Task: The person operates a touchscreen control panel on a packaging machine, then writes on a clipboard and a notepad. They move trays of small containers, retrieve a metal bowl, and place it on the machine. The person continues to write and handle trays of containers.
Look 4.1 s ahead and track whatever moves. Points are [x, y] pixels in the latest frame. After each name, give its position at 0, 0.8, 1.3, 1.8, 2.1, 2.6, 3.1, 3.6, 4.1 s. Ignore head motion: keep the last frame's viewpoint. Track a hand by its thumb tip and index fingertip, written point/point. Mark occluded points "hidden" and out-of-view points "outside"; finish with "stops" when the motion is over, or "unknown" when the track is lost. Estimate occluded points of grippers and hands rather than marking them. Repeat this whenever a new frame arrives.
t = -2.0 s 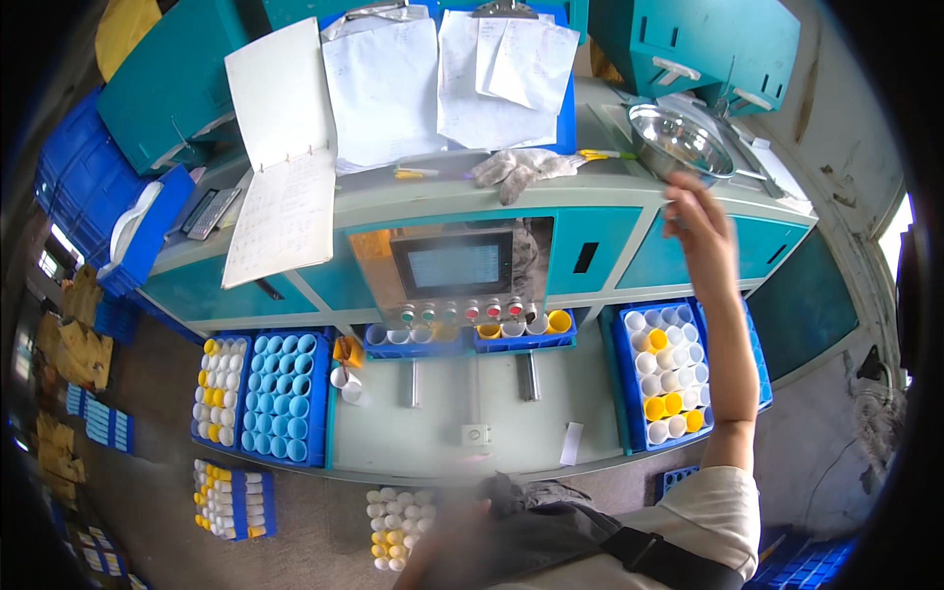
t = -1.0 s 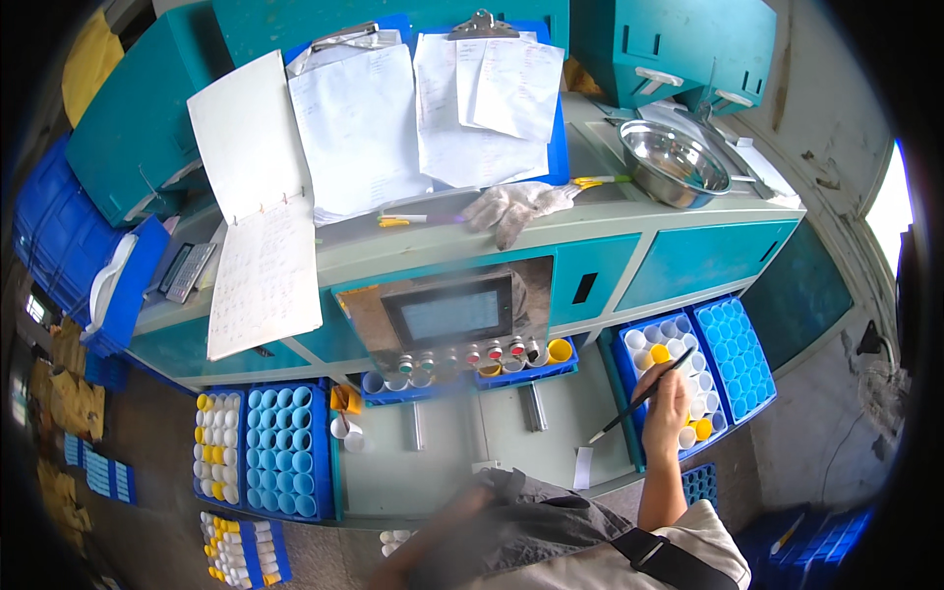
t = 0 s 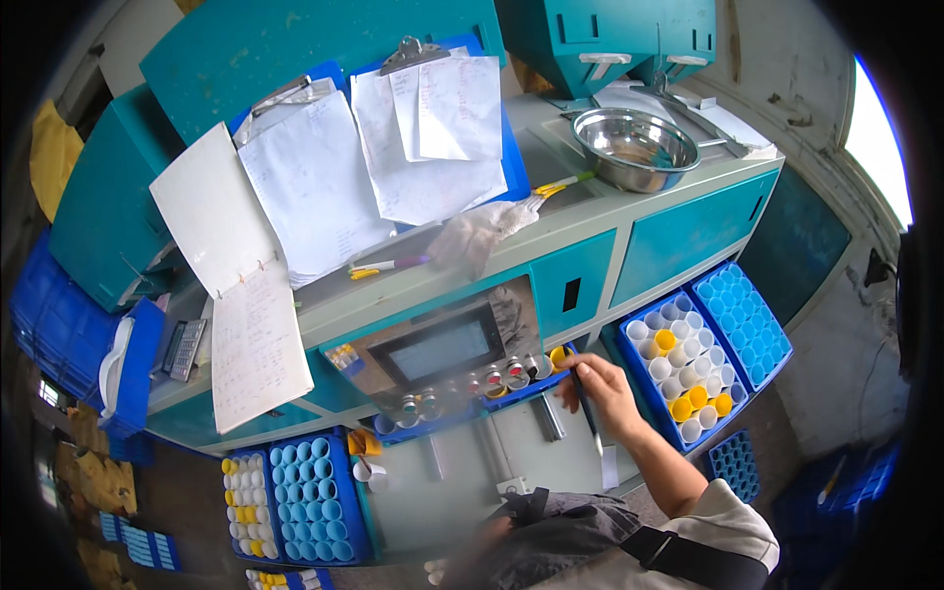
black pen: [583, 398] [522, 88] [516, 89] [444, 134] [393, 436] [305, 351] [272, 320] [291, 371] [212, 185]
white paper slip: hidden hidden hidden [445, 486] [397, 482] [296, 391] [278, 351] [290, 433] hidden
left hand: [510, 519]/[515, 516] [449, 484]/[452, 483] [452, 486]/[452, 486] [433, 476]/[423, 481] [386, 453]/[371, 459] [339, 450]/[309, 436] [297, 391]/[287, 369] [293, 471]/[286, 468] [303, 419]/[308, 424]
right hand: [575, 369]/[562, 358] [485, 85]/[493, 93] [486, 87]/[494, 93] [441, 134]/[440, 140] [378, 445]/[365, 431] [285, 346]/[279, 348] [260, 329]/[258, 332] [289, 400]/[273, 368] [197, 180]/[193, 150]

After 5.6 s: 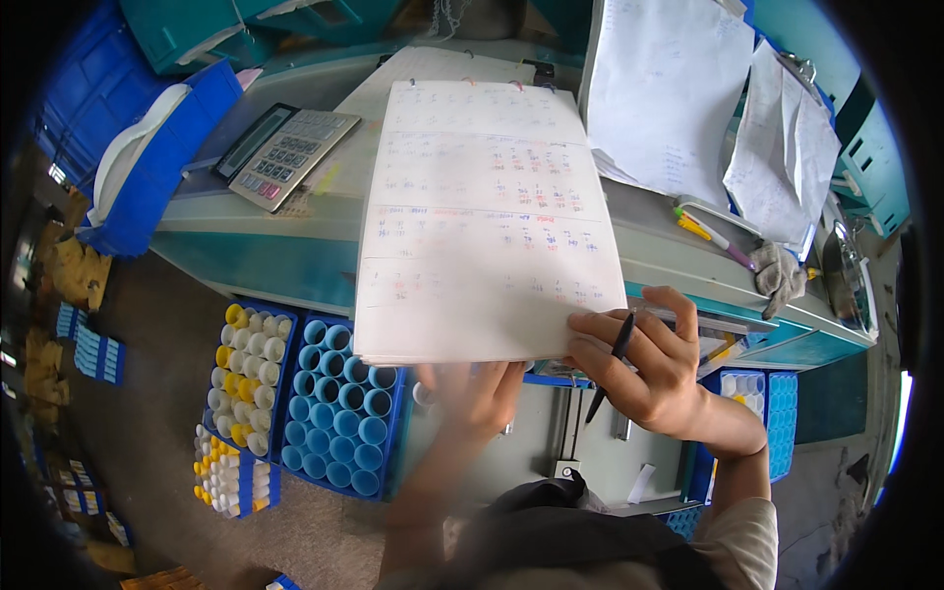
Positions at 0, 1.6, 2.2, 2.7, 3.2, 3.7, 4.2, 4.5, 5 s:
black pen: [612, 361] [668, 316] [636, 130] [593, 138] [527, 111] [538, 112] [537, 112] [634, 222] [615, 518]
white paper slip: hidden hidden [480, 220] [486, 210] [463, 207] [469, 202] [470, 205] [556, 320] [542, 530]
left hand: [508, 348]/[511, 343] [521, 354]/[522, 353] [423, 167]/[413, 163] [498, 263]/[497, 246] [497, 263]/[500, 245] [495, 262]/[497, 243] [496, 261]/[497, 243] [521, 373]/[532, 366] [508, 549]/[510, 538]
right hand: [596, 356]/[585, 347] [636, 281]/[631, 277] [562, 83]/[525, 85] [516, 150]/[512, 169] [469, 168]/[487, 170] [473, 159]/[491, 165] [480, 156]/[498, 163] [594, 217]/[561, 205] [569, 517]/[571, 511]

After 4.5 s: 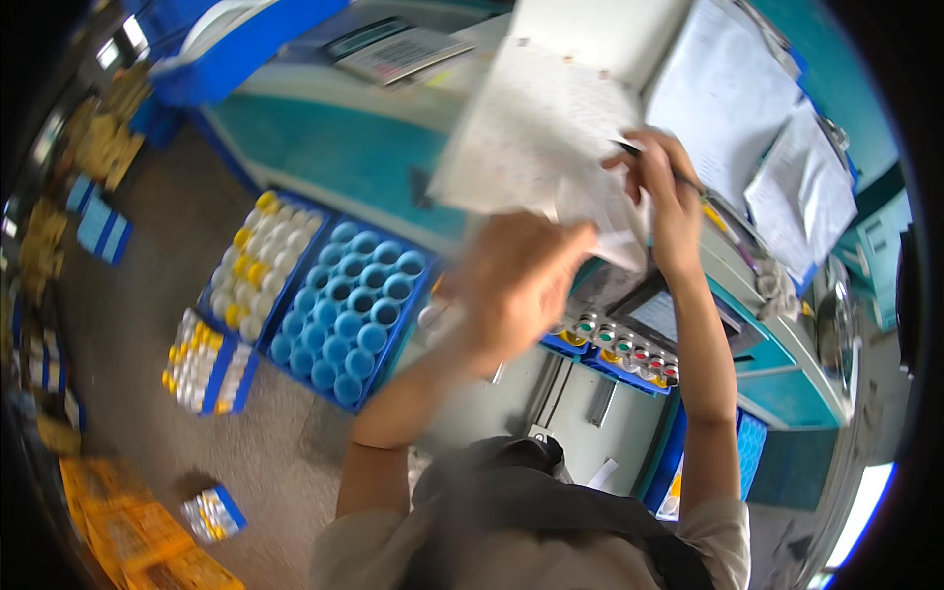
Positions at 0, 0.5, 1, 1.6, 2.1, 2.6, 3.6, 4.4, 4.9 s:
black pen: [671, 171] [590, 468] [487, 551] outside [248, 537] [281, 443] [372, 220] hidden hidden
white paper slip: [602, 218] [519, 463] [435, 573] outside [221, 525] [248, 396] [350, 223] [333, 229] [332, 231]
left hand: [568, 247]/[582, 235] [481, 473]/[485, 463] [415, 586]/[416, 578] outside [215, 523]/[219, 519] [224, 395]/[231, 396] [352, 264]/[350, 260] [311, 306]/[312, 296] [307, 320]/[310, 310]
right hand: [644, 155]/[620, 148] [547, 455]/[550, 450] [447, 558]/[446, 549] outside [225, 525]/[224, 515] [272, 405]/[271, 401] [370, 237]/[360, 222] [339, 242]/[340, 233] [99, 266]/[84, 211]

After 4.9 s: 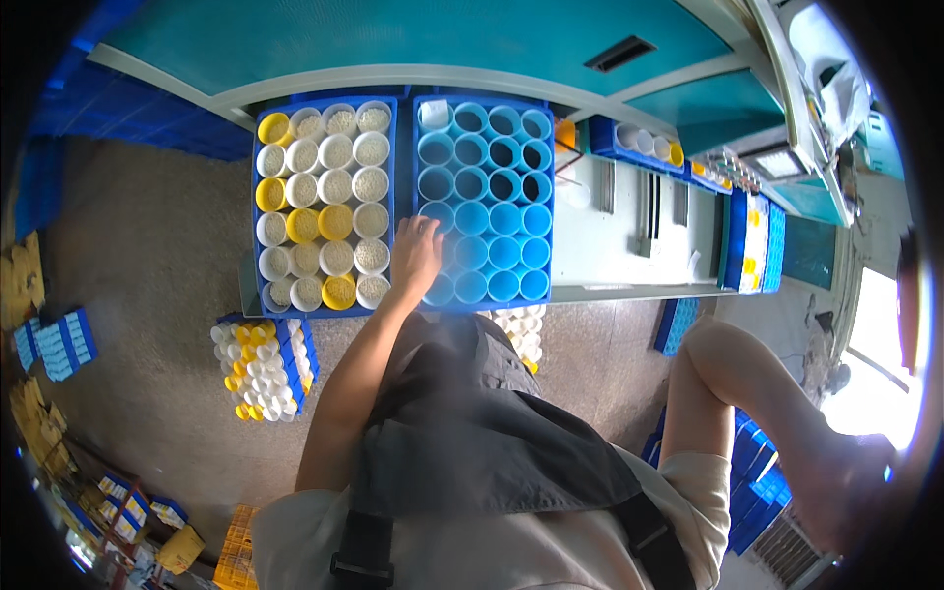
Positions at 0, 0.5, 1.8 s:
block of light blue cups: [487, 252] [487, 250] outside
left hand: [440, 236]/[436, 222] [455, 274]/[467, 221] outside/[445, 589]

